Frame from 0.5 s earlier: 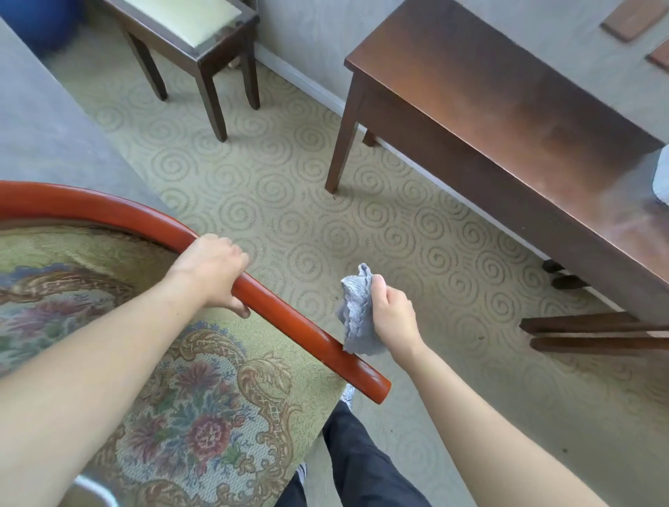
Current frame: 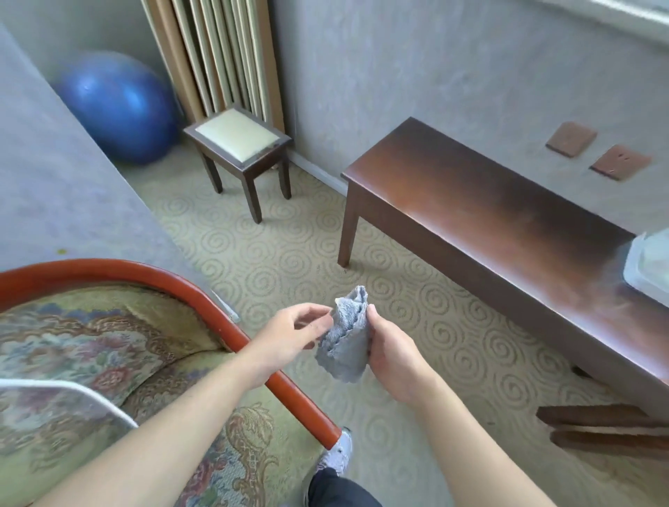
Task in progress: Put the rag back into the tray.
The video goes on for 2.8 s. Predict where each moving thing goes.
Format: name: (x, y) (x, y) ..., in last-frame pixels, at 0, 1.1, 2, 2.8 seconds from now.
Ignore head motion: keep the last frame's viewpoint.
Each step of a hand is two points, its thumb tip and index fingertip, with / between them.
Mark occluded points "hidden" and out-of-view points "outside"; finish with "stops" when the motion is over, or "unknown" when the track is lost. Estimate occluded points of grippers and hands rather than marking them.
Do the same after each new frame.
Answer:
gray cloth rag: (344, 337) outside outside outside
left hand: (329, 323)/(334, 318) outside outside outside
right hand: (366, 307)/(337, 316) outside outside outside

